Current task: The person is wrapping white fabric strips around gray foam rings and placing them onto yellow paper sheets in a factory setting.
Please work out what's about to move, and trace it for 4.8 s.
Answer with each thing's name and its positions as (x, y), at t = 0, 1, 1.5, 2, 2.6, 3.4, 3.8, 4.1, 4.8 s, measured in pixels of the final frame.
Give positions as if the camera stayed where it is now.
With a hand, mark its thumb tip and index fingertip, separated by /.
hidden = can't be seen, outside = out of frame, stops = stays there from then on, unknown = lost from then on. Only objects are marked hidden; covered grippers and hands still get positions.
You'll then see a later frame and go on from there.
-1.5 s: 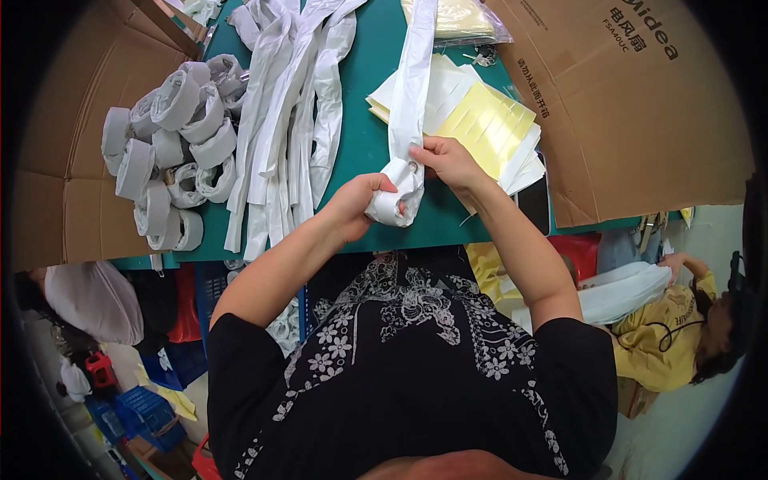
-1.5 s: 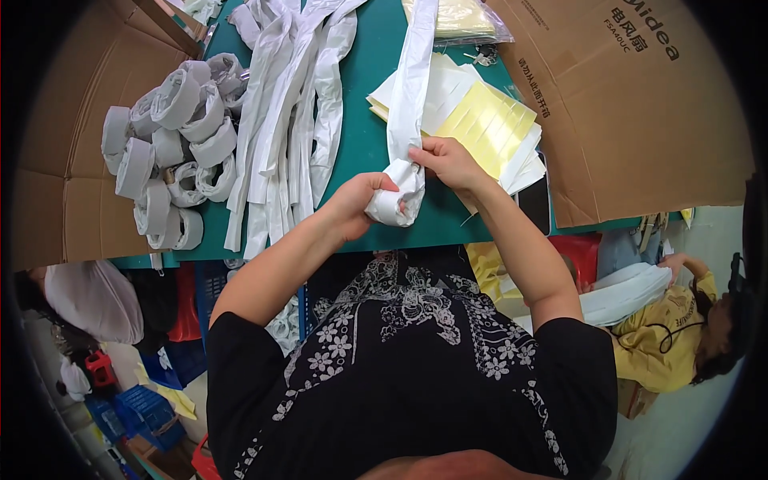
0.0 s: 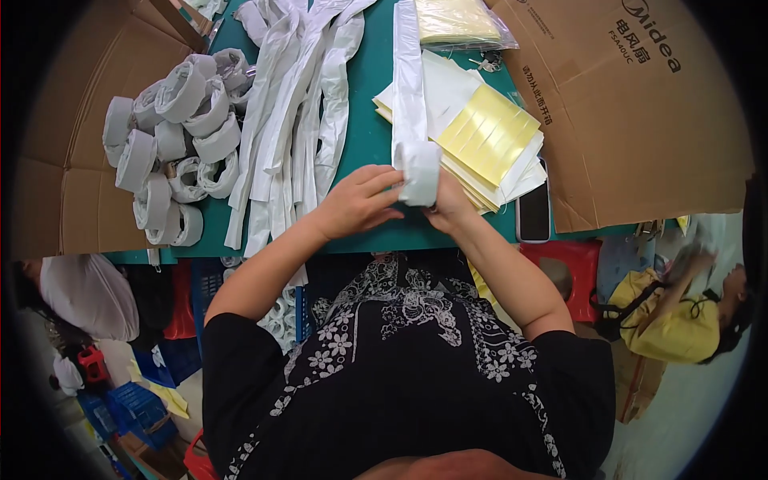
white paper-wrapped strap: (415, 162) (401, 171) (407, 178) (404, 174) (402, 199) (406, 158) (398, 143) (415, 153) (511, 109)
left hand: (391, 212)/(408, 191) (395, 168)/(405, 176) (406, 224)/(411, 205) (404, 186)/(405, 189) (398, 179)/(405, 182) (413, 123)/(408, 121) (398, 113)/(405, 112) (398, 114)/(413, 123) (469, 112)/(455, 106)
right hand: (422, 165)/(405, 166) (409, 175)/(400, 160) (415, 162)/(396, 135) (416, 181)/(402, 153) (410, 174)/(397, 156) (422, 132)/(406, 123) (400, 189)/(412, 144) (412, 193)/(421, 162) (513, 123)/(511, 112)

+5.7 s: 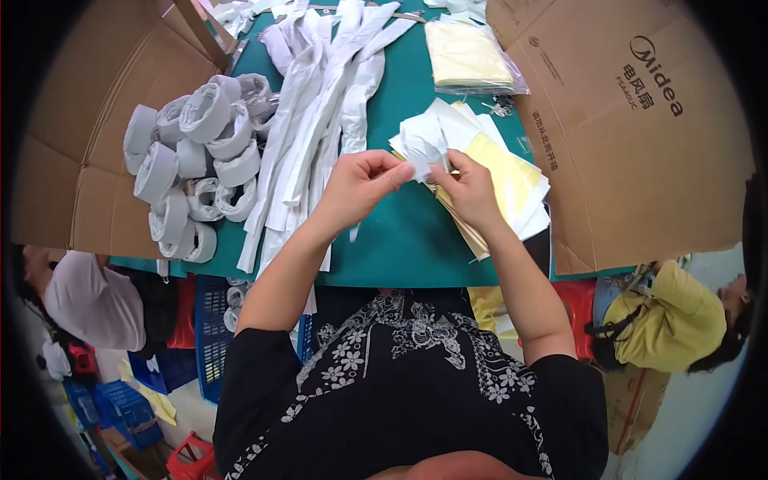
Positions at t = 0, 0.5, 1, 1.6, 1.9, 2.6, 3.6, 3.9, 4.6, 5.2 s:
white paper-wrapped strap: (424, 145) (420, 163) (451, 151) (414, 150) (407, 146) (414, 155) (413, 219) (396, 207) (402, 215) (381, 232)
left hand: (408, 169)/(401, 180) (417, 183)/(391, 194) (421, 170)/(397, 161) (413, 202)/(424, 176) (404, 193)/(417, 174) (407, 187)/(391, 155) (395, 218)/(409, 213) (385, 211)/(405, 200) (389, 228)/(406, 213) (383, 246)/(392, 197)
right hand: (432, 171)/(435, 167) (428, 187)/(426, 179) (443, 181)/(442, 173) (424, 201)/(440, 151) (418, 193)/(449, 132) (425, 195)/(441, 134) (421, 205)/(401, 169) (410, 190)/(396, 184) (412, 196)/(404, 205) (395, 229)/(386, 226)

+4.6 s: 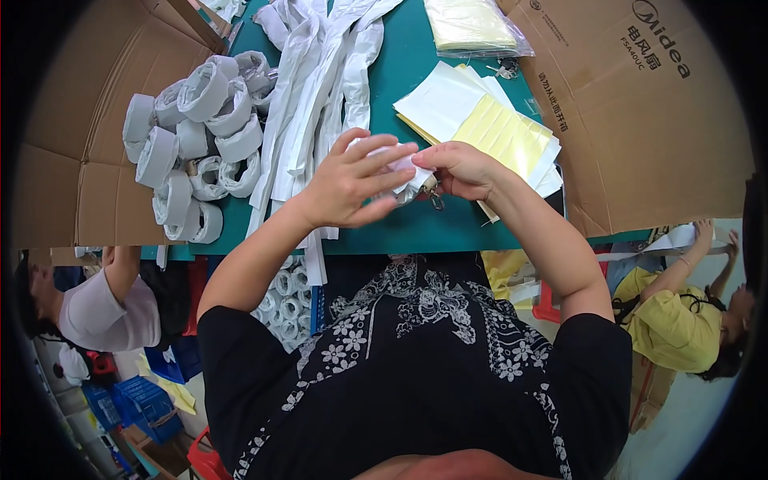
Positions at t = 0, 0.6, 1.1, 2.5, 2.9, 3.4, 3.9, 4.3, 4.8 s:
white paper-wrapped strap: (406, 178) (385, 196) (165, 68) (175, 86) stops
white paper-wrapped strap: (355, 89) (355, 89) (355, 89) (380, 107) (387, 112) (382, 119) (381, 112) (382, 125) (439, 52)
left hand: (393, 191)/(410, 174) (388, 211)/(394, 158) (168, 69)/(164, 51) (402, 170)/(413, 177) (404, 177)/(414, 187) (396, 188)/(409, 194) (395, 178)/(407, 185) (356, 265)/(363, 267) (443, 116)/(456, 128)
right hand: (414, 157)/(408, 168) (400, 192)/(390, 191) (427, 124)/(420, 123) (384, 119)/(380, 122) (388, 102)/(382, 110) (383, 114)/(377, 121) (382, 113)/(374, 121) (404, 31)/(396, 38) outside/(486, 4)

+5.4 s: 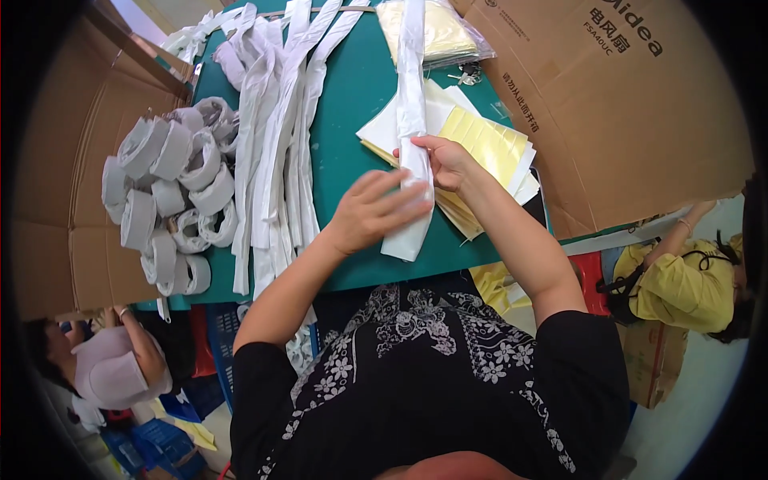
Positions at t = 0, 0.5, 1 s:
white paper-wrapped strap: (412, 120) (406, 161) (399, 181)
left hand: (405, 210)/(418, 197) (404, 201)/(412, 202) (375, 183)/(392, 190)
right hand: (414, 138)/(401, 141) (411, 158)/(399, 159) (405, 198)/(400, 198)

